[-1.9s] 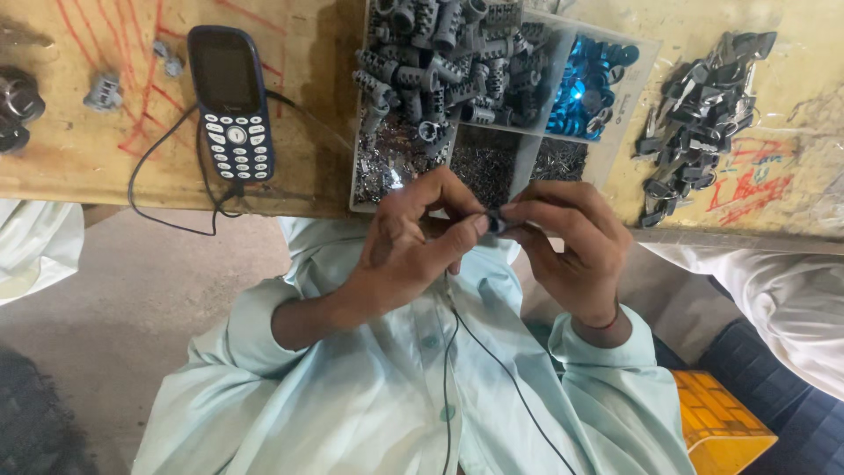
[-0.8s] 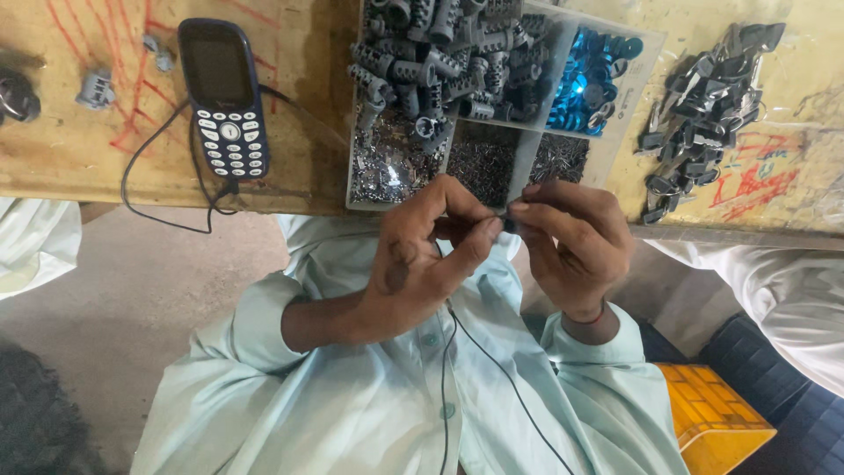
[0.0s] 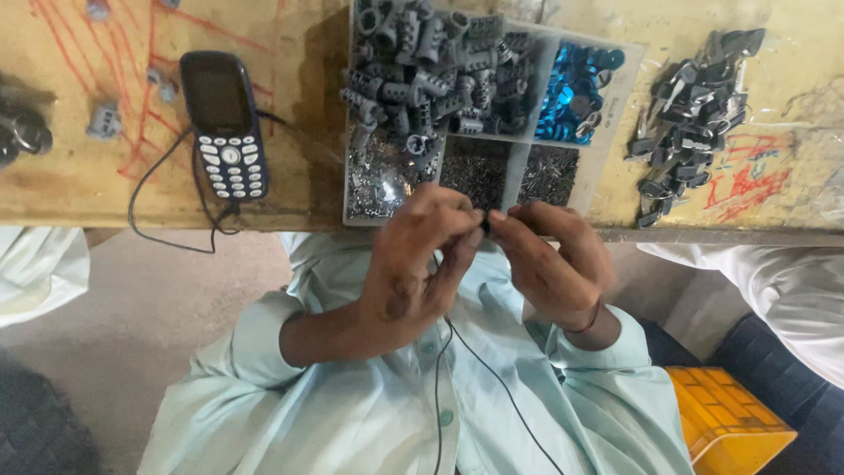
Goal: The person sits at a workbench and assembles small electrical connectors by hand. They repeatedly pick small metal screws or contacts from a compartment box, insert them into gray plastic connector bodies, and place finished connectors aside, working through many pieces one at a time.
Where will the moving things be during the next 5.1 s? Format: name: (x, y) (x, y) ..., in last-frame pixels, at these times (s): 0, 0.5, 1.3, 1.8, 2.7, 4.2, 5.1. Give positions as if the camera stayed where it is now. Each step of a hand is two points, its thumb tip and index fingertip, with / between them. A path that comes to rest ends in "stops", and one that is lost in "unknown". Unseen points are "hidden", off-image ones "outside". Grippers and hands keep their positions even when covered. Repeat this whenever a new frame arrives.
gray lock cylinder: (484, 224) (486, 221) (490, 215) (496, 226) (502, 236) (501, 244) (517, 265)
blue metal cap: hidden hidden (544, 186) (513, 222) (507, 244) (511, 245) (534, 257)
black-headed keys: hidden hidden hidden hidden hidden (536, 243) (553, 251)
left hand: (480, 244)/(471, 225) (467, 235)/(478, 225) (472, 239)/(491, 222) (477, 249)/(487, 239) (500, 247)/(508, 225) (493, 257)/(517, 222) (461, 229)/(465, 155)
right hand: (502, 222)/(501, 218) (572, 102)/(582, 93) (546, 192)/(564, 165) (531, 230)/(525, 215) (631, 164)/(631, 150) (539, 249)/(537, 201) (554, 264)/(484, 241)

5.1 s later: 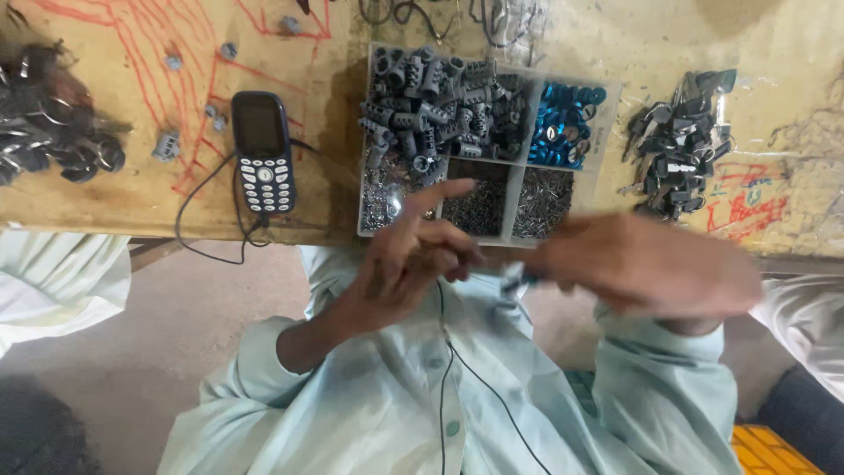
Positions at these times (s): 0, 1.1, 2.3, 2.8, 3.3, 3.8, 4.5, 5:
left hand: (458, 250)/(461, 186) (471, 238)/(482, 223) (471, 235)/(473, 221) (473, 231)/(474, 218) (476, 234)/(480, 222) (473, 236)/(478, 225) (480, 242)/(490, 229) (477, 244)/(478, 228)
right hand: (546, 283)/(479, 261) (499, 247)/(501, 239) (488, 240)/(494, 229) (505, 222)/(509, 217) (497, 237)/(502, 230) (509, 221)/(513, 211) (502, 246)/(505, 234) (500, 244)/(518, 206)

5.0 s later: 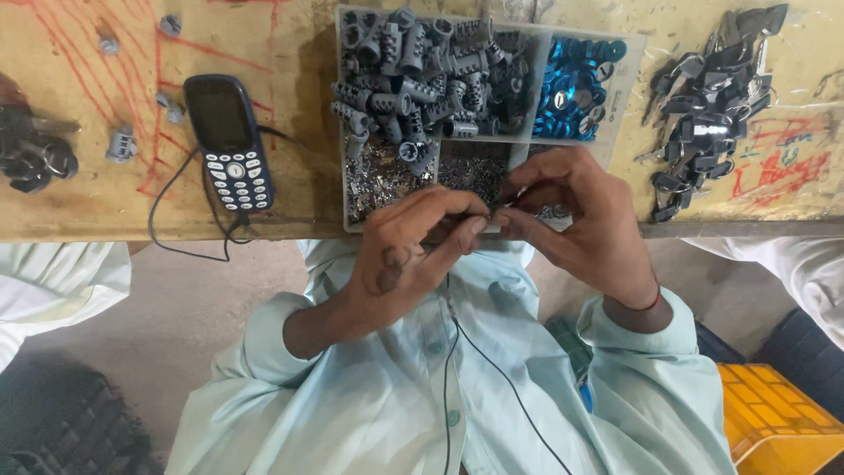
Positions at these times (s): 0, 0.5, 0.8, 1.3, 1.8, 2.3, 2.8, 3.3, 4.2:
small metal shutter piece: (491, 218) (489, 217) (466, 212) (475, 215) (497, 225) (502, 233) (499, 230) (494, 236) (490, 237)
gray lock cylinder: hidden hidden hidden hidden hidden hidden hidden (486, 125) (503, 239)
left hand: (477, 223)/(478, 206) (479, 224)/(482, 209) (457, 213)/(458, 199) (461, 219)/(465, 206) (488, 225)/(494, 218) (483, 236)/(489, 222) (484, 240)/(488, 226) (483, 241)/(490, 233) (486, 246)/(476, 247)
right hand: (503, 219)/(523, 176) (522, 206)/(534, 182) (552, 186)/(570, 181) (542, 192)/(547, 185) (504, 232)/(516, 220) (505, 239)/(519, 228) (504, 230)/(522, 218) (492, 143)/(501, 116) (520, 229)/(506, 221)

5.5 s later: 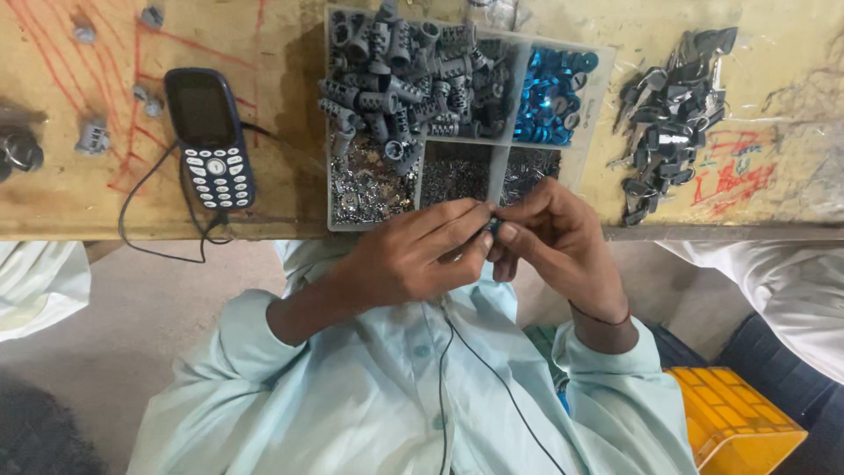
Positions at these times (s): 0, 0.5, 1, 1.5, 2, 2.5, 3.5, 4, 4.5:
gray lock cylinder: (485, 230) (483, 250) (473, 206) (480, 237) (490, 256) hidden hidden hidden hidden
blue metal cap: (496, 227) (490, 255) (483, 207) (488, 239) (500, 254) hidden hidden hidden hidden
black-headed keys on a ring: hidden hidden (701, 127) (562, 233) (519, 252) (590, 153) stops
small metal shutter piece: hidden hidden hidden hidden hidden hidden (490, 210) (460, 208) (467, 219)
left hand: (473, 252)/(470, 245) (477, 255)/(491, 233) (469, 215)/(482, 191) (468, 241)/(488, 220) (498, 264)/(509, 236) (388, 204)/(384, 200) (469, 229)/(481, 209) (449, 210)/(450, 197) (458, 228)/(461, 216)
right hand: (508, 233)/(510, 222) (539, 217)/(532, 180) (727, 106)/(715, 105) (551, 226)/(548, 212) (520, 248)/(521, 202) (462, 208)/(467, 191) (494, 215)/(481, 216) (485, 192)/(494, 181) (527, 204)/(527, 193)

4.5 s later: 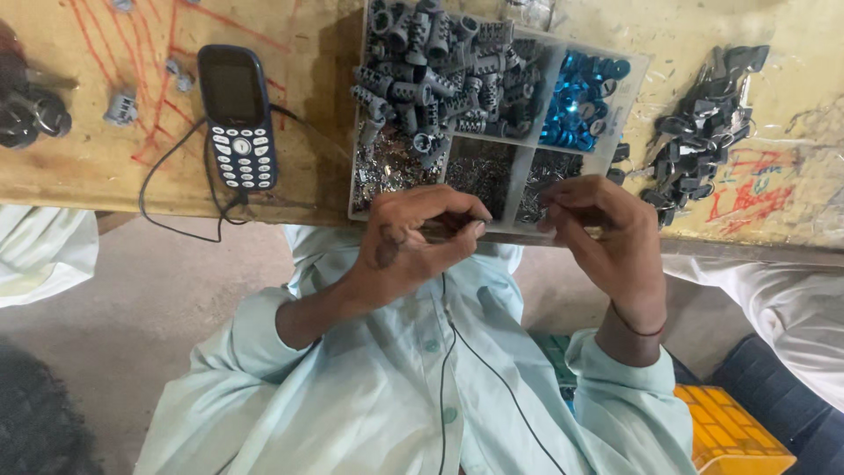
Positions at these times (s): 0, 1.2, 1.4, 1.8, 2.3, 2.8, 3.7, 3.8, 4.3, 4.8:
small metal shutter piece: (485, 222) (497, 225) (477, 230) (487, 236) (503, 228) (491, 221) hidden hidden hidden hidden
blue metal cap: hidden hidden hidden hidden hidden hidden hidden hidden (566, 186) (517, 241)
left hand: (477, 230)/(480, 218) (480, 228)/(486, 218) (470, 238)/(475, 221) (476, 245)/(483, 230) (493, 233)/(497, 224) (492, 235)/(482, 231) (501, 231)/(502, 225) (498, 233)/(499, 223) (485, 246)/(504, 232) (484, 254)/(485, 249)
right hand: (546, 211)/(547, 200) (501, 227)/(517, 224) (489, 242)/(492, 240) (506, 242)/(509, 226) (541, 188)/(530, 160) (530, 223)/(512, 207) (597, 101)/(607, 95) (592, 105)/(604, 97) (569, 181)/(563, 162) (529, 240)/(513, 225)

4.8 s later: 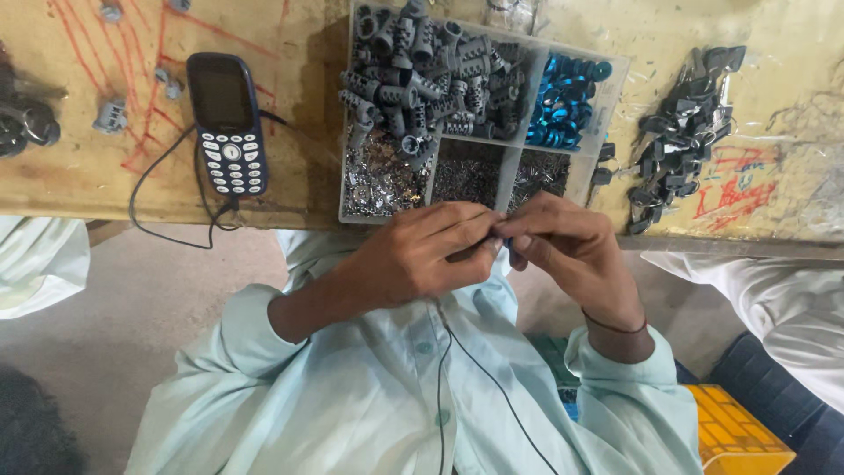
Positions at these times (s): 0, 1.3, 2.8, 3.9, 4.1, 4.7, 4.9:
black-headed keys on a ring: (603, 165) (526, 232) hidden hidden hidden hidden hidden
gray lock cylinder: (498, 240) (478, 238) hidden hidden hidden hidden hidden
blue metal cap: (509, 243) (487, 237) hidden hidden hidden hidden hidden
small metal shutter piece: hidden hidden hidden (476, 213) (497, 228) (476, 231) (478, 232)
left hand: (477, 255)/(477, 251) (475, 243)/(488, 216) (421, 202)/(426, 188) (464, 222)/(473, 211) (480, 228)/(493, 215) (466, 243)/(477, 222) (466, 246)/(471, 231)
right hand: (520, 241)/(504, 227) (511, 239)/(558, 228) (479, 195)/(479, 180) (492, 228)/(498, 215) (500, 237)/(503, 229) (487, 242)/(496, 221) (490, 238)/(497, 208)

